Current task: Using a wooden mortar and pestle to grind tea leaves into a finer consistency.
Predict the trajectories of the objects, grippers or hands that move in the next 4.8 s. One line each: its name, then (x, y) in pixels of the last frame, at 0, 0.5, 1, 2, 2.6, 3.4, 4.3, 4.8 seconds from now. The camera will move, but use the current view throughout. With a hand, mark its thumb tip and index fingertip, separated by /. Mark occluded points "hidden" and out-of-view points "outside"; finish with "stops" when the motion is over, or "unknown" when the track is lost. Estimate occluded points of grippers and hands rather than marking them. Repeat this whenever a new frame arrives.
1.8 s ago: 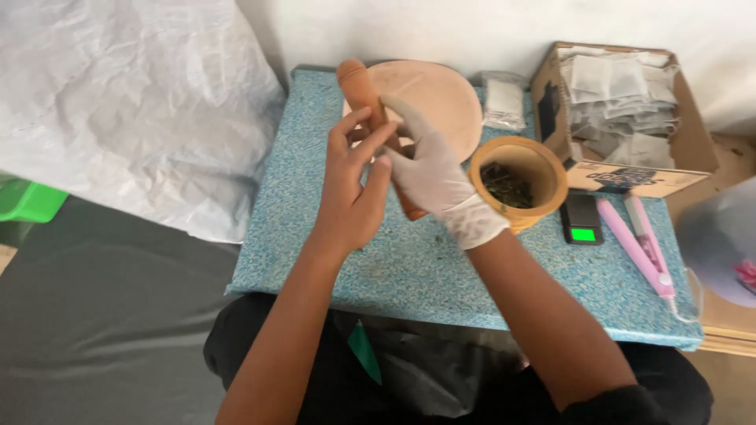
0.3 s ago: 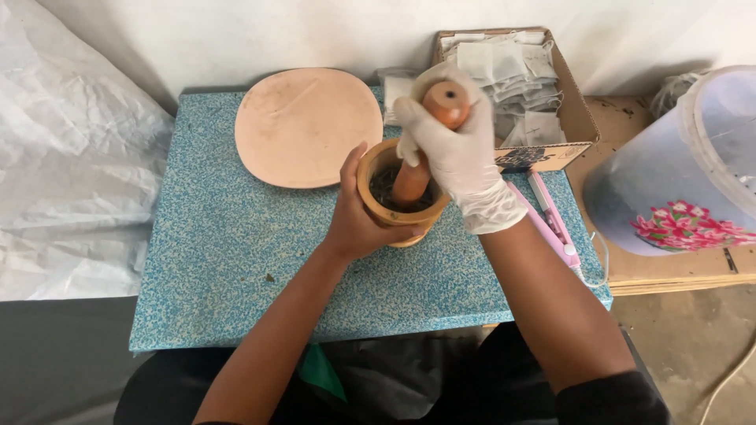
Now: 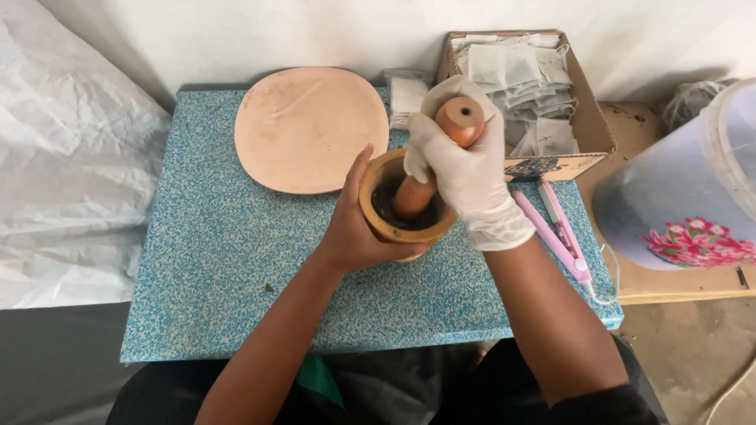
wooden pestle: (435, 162) (389, 160) (432, 159) (416, 158) (437, 177) (417, 186) (438, 178) (408, 160)
wooden mortar: (408, 203) (386, 225) (402, 205) (401, 209) (401, 207) (393, 210) (401, 208) (401, 212)
left hand: (420, 249)/(369, 146) (419, 249)/(381, 162) (417, 250)/(376, 167) (420, 250)/(376, 167) (421, 248)/(376, 173) (428, 250)/(374, 168) (421, 248)/(380, 172) (425, 249)/(378, 172)
right hand: (410, 116)/(427, 126) (347, 154)/(359, 152) (408, 119)/(419, 124) (396, 111)/(406, 120) (422, 136)/(430, 141) (391, 156)/(401, 163) (423, 140)/(430, 142) (388, 129)/(399, 128)

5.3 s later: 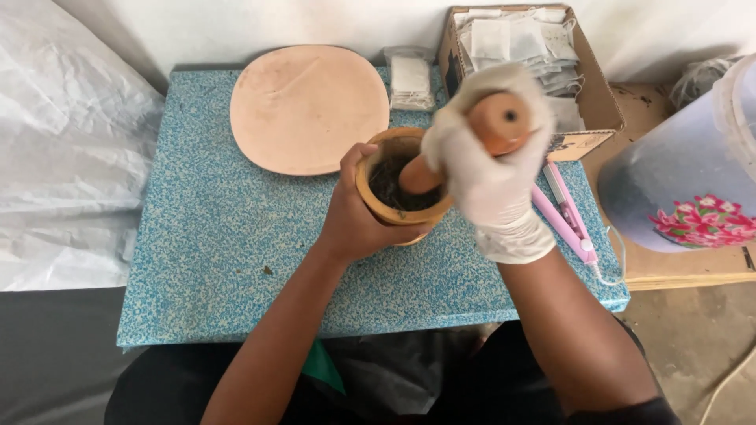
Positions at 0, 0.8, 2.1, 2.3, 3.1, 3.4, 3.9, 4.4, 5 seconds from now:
wooden pestle: (461, 149) (475, 115) (381, 149) (406, 139) (419, 129) (428, 139) (425, 136) (413, 145) (414, 144)
wooden mortar: (404, 185) (406, 185) (381, 195) (385, 187) stops
left hand: (424, 228)/(376, 149) (421, 230)/(365, 130) (408, 231)/(362, 138) stops
right hand: (443, 118)/(450, 105) (479, 70)/(500, 68) (359, 120)/(366, 118) (374, 98)/(389, 99) (405, 90)/(422, 80) (405, 84)/(414, 88) (400, 79)/(407, 85) (379, 92)/(391, 104) (380, 86)/(392, 102)

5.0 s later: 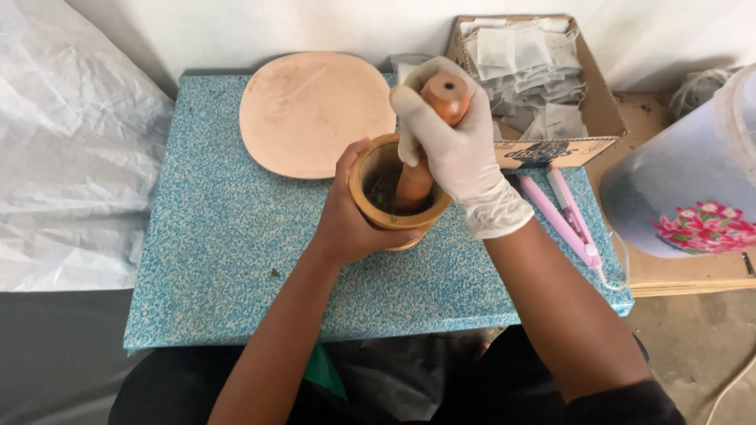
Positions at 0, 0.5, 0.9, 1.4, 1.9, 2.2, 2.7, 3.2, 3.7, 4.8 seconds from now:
wooden pestle: (428, 148) (423, 149) (419, 139) (424, 139) (430, 144) (423, 150) (421, 155) (422, 153) (417, 150) (442, 132)
right hand: (396, 91)/(407, 107) (395, 97)/(399, 110) (397, 95)/(403, 105) (396, 81)/(411, 97) (406, 88)/(421, 105) (391, 92)/(417, 123) (389, 102)/(404, 127) (394, 108)/(411, 121) (385, 111)/(403, 121) (425, 100)/(442, 103)

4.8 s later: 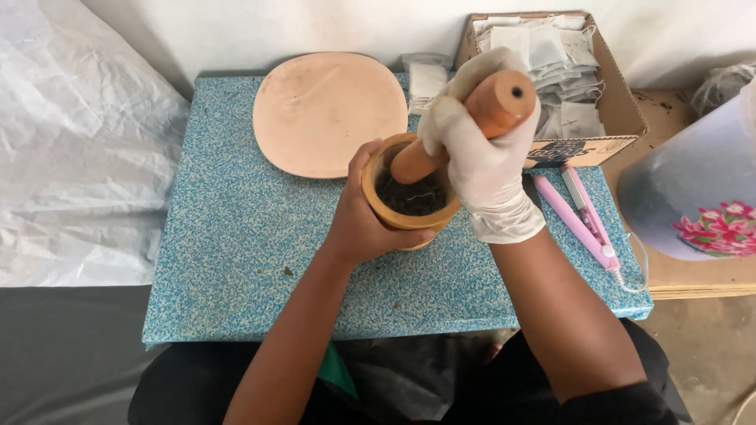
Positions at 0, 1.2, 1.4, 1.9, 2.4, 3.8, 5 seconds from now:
wooden pestle: (456, 132) (458, 152) (448, 153) (469, 151) (467, 146) (428, 154) (430, 156)
right hand: (439, 100)/(456, 103) (442, 128)/(457, 125) (427, 135)/(439, 126) (474, 125)/(488, 127) (469, 120)/(486, 120) (407, 130)/(406, 129) (411, 131)/(415, 131)

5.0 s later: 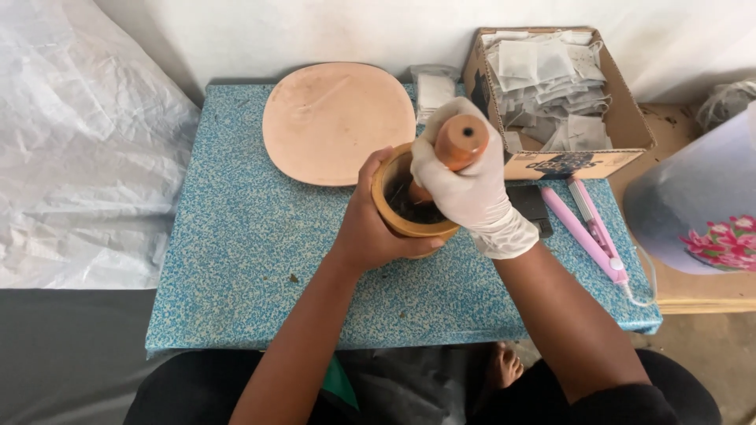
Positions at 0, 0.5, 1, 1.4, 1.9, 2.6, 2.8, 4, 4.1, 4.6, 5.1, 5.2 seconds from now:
wooden pestle: (442, 165) (457, 167) (469, 150) (456, 156) (456, 165) (481, 165) (456, 175) (463, 169) stops
right hand: (423, 141)/(428, 141) (436, 145)/(437, 145) (450, 130)/(452, 90) (433, 129)/(435, 136) (429, 141)/(439, 147) (457, 135)/(472, 138) (430, 144)/(437, 150) (435, 146)/(446, 153) stops

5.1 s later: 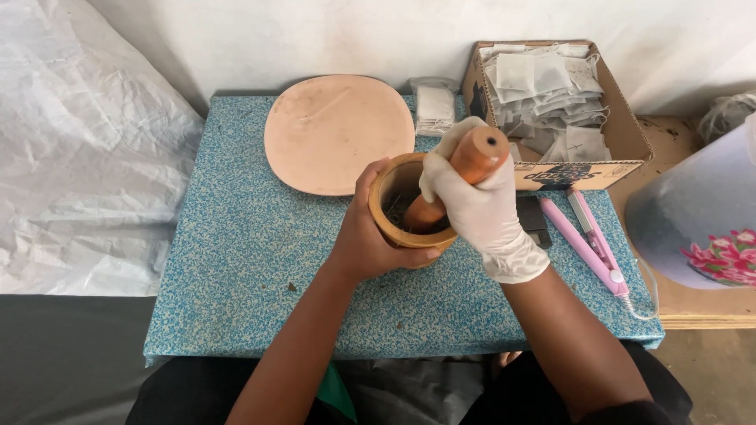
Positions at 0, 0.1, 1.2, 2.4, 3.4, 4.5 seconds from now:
wooden pestle: (454, 183) (456, 184) (468, 174) (447, 191) (482, 186) (465, 169)
right hand: (425, 158)/(438, 167) (430, 157)/(443, 164) (440, 145)/(458, 149) (410, 171)/(429, 170) (506, 167)/(551, 155) (477, 145)/(496, 120)

